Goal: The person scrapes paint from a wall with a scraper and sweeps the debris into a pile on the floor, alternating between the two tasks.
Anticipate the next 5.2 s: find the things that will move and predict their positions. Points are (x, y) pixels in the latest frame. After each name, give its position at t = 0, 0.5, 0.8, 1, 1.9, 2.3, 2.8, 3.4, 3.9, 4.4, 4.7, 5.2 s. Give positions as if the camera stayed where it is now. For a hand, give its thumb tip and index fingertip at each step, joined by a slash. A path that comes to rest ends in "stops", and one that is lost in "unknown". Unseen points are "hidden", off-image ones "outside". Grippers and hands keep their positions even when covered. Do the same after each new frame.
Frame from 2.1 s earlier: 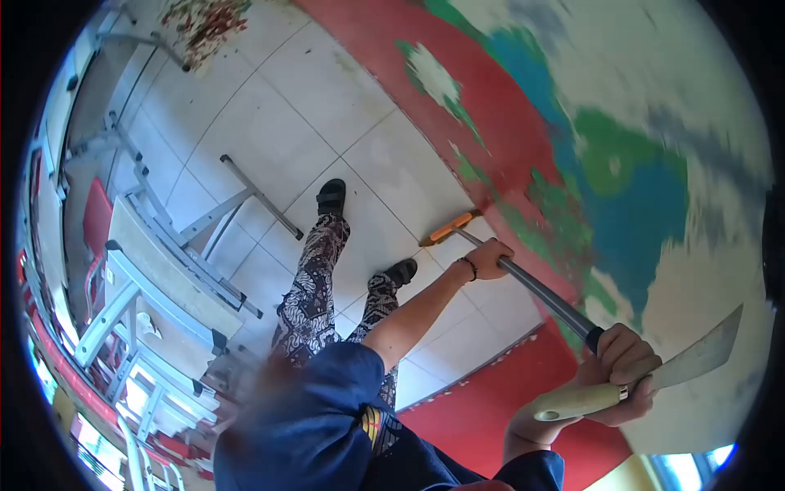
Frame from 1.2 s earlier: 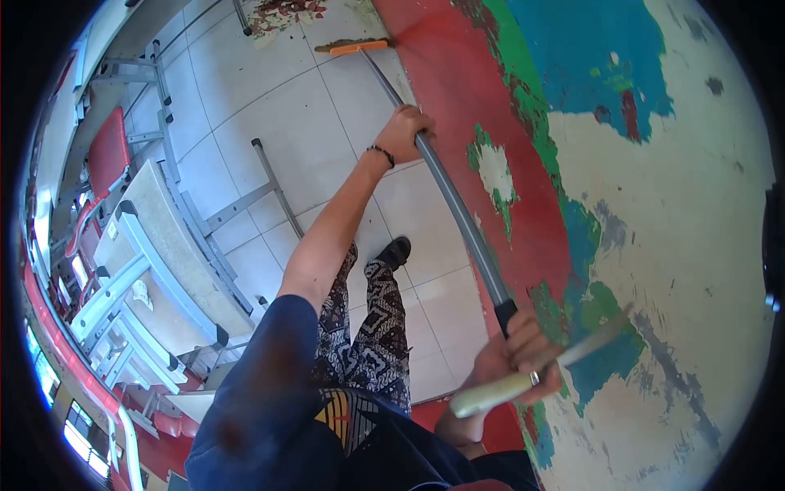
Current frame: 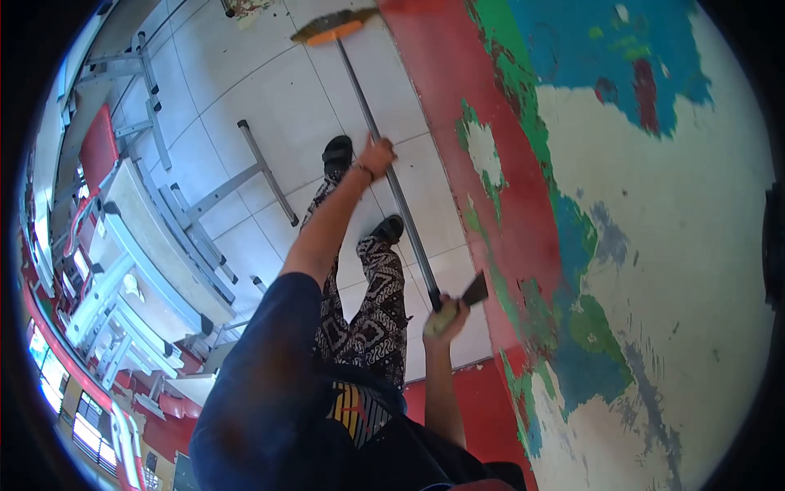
broom with orange head and gray handle: (386, 166) (369, 157) (398, 213) (378, 161) (389, 161) (331, 140) (230, 177) outside outside (193, 71) (194, 17) hidden
metal paint scraper with pale handle: (459, 304) (458, 413) (465, 428) (458, 368) outside outside hidden hidden hidden hidden hidden hidden
left hand: (386, 160)/(390, 158) (379, 222)/(384, 219) (406, 277)/(408, 277) (384, 211)/(392, 207) (404, 253)/(409, 242) (313, 241)/(315, 239) (289, 198)/(292, 179) (222, 34)/(228, 25) outside (225, 107)/(225, 99) (220, 53)/(223, 46) outside
right hand: (462, 301)/(453, 298) (444, 407)/(453, 410) (447, 420)/(458, 420) (437, 362)/(455, 355) (526, 445)/(496, 434) outside unknown

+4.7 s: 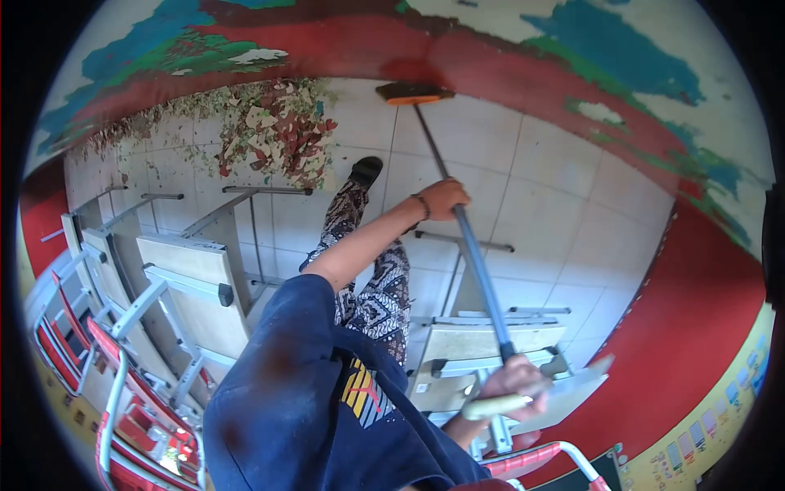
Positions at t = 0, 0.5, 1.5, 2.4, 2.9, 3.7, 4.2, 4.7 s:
broom with orange head and gray handle: (461, 216) (341, 162) (254, 198) (175, 198) (163, 182) (169, 115) (397, 142) (331, 133)
metal paint scraper with pale handle: (542, 394) (530, 433) (137, 147) hidden (46, 182) hidden (576, 215) (454, 168)
pile of paint flakes: (276, 133) (276, 133) (276, 133) (276, 133) (276, 133) (276, 133) (276, 133) (211, 125)
left hand: (458, 214)/(456, 209) (388, 162)/(382, 161) (299, 177)/(293, 177) (236, 131)/(244, 137) (220, 131)/(214, 133) (253, 76)/(250, 71) (456, 166)/(459, 167) (358, 140)/(360, 134)
right hand: (547, 390)/(540, 389) (509, 447)/(479, 431) (131, 145)/(144, 154) unknown

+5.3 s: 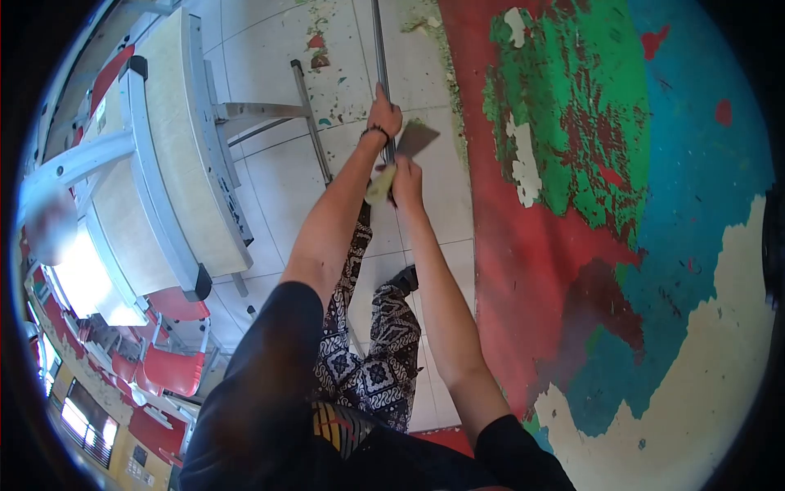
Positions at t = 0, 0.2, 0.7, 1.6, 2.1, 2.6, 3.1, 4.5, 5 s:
broom with orange head and gray handle: (380, 61) (380, 63) (444, 303) (411, 135) (439, 305) (446, 228) (418, 142) (344, 46) (408, 141)
metal paint scraper with pale handle: (400, 157) (403, 170) (463, 435) (434, 227) (446, 451) (469, 364) (445, 280) (378, 149) (462, 359)
left hand: (396, 104)/(376, 84) (399, 109)/(375, 88) (452, 341)/(440, 322) (417, 85)/(395, 68) (445, 347)/(433, 328) (453, 235)/(435, 217) (421, 144)/(396, 124) (370, 69)/(350, 58) (432, 185)/(409, 172)
right hand: (396, 158)/(384, 175) (398, 171)/(391, 183) (449, 446)/(449, 442) (432, 227)/(418, 240) (433, 458)/(433, 457) (469, 364)/(456, 370) (440, 282)/(427, 289) (377, 151)/(362, 165) (459, 359)/(444, 377)

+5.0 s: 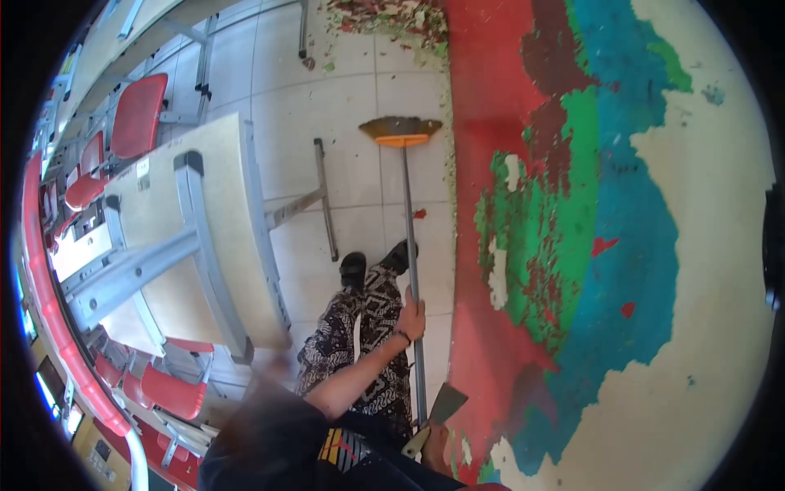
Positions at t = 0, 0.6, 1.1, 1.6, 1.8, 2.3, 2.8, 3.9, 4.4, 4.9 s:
broom with orange head and gray handle: (413, 270) (423, 76) outside outside outside outside outside outside outside outside
metal paint scraper with pale handle: (434, 419) (463, 190) (449, 43) (405, 6) (416, 19) (446, 32) (445, 25) outside outside outside
pile of paint flakes: (383, 16) outside outside outside outside outside outside outside outside outside
left hand: (426, 302)/(410, 286) (435, 100)/(418, 96) (423, 21)/(408, 20) outside outside outside/(405, 1) outside outside outside outside
right hand: (432, 419)/(422, 429) (464, 189)/(453, 199) (450, 43)/(441, 45) (402, 7)/(389, 4) (413, 16)/(400, 22) (444, 30)/(437, 36) (443, 23)/(436, 28) outside outside outside

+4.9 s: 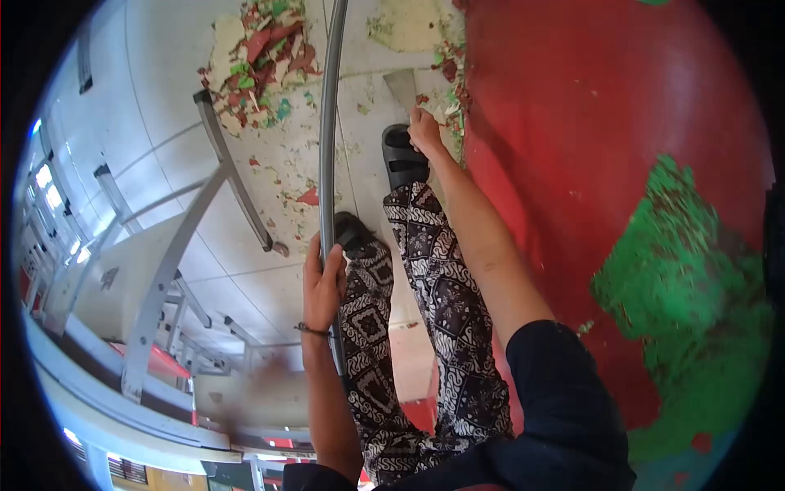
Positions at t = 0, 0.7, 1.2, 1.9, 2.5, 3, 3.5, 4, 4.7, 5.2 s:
broom with orange head and gray handle: (329, 135) (335, 123) (336, 126) (337, 129) (343, 168) (344, 197) (322, 218) (311, 169) (310, 172) (325, 192)
metal paint scraper with pale handle: (408, 103) (406, 82) (426, 66) (460, 40) (452, 177) (403, 130) (320, 199) (353, 214) (307, 114) (341, 130)
right hand: (411, 105)/(409, 112) (409, 88)/(404, 98) unknown

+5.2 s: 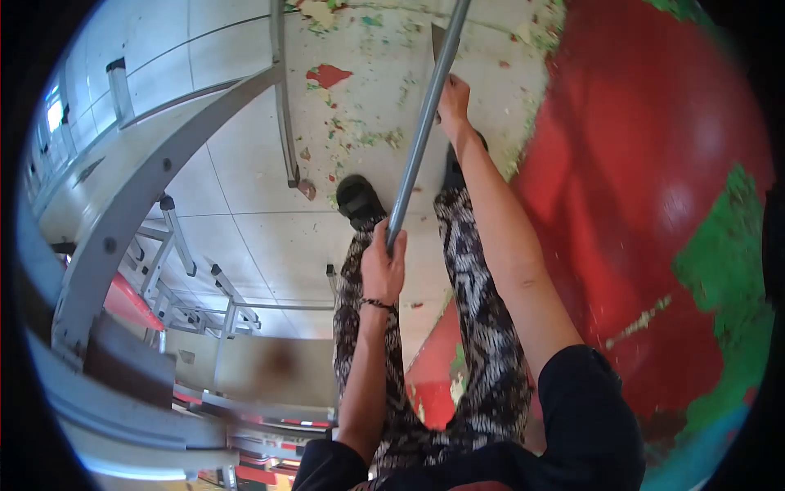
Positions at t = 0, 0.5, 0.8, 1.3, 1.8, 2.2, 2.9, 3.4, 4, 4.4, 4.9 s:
broom with orange head and gray handle: (429, 110) (536, 322) (525, 350) (493, 399) (457, 433) (469, 440) (454, 360) (460, 469) (438, 482) (435, 476) (444, 484)
metal paint scraper with pale handle: (442, 61) (539, 381) (472, 443) (468, 440) (443, 467) (440, 462) (416, 426) outside outside outside outside
pile of paint flakes: (321, 9) (321, 9) (321, 9) (321, 9) (321, 9) outside (674, 419) (609, 389) stops
left hand: (404, 236)/(394, 226) (484, 419)/(477, 400) (422, 467)/(432, 443) (476, 380)/(473, 357) (442, 425)/(444, 410) (463, 439)/(455, 425) (453, 358)/(435, 341) (459, 438)/(456, 430) (428, 452)/(428, 448) (421, 449)/(425, 447) (434, 450)/(441, 449)
right hand: (437, 71)/(433, 87) (516, 394)/(508, 382) (466, 444)/(470, 440) (451, 450)/(456, 445) (432, 475)/(434, 470) (429, 471)/(426, 464) (399, 439)/(397, 435) outside outside outside outside

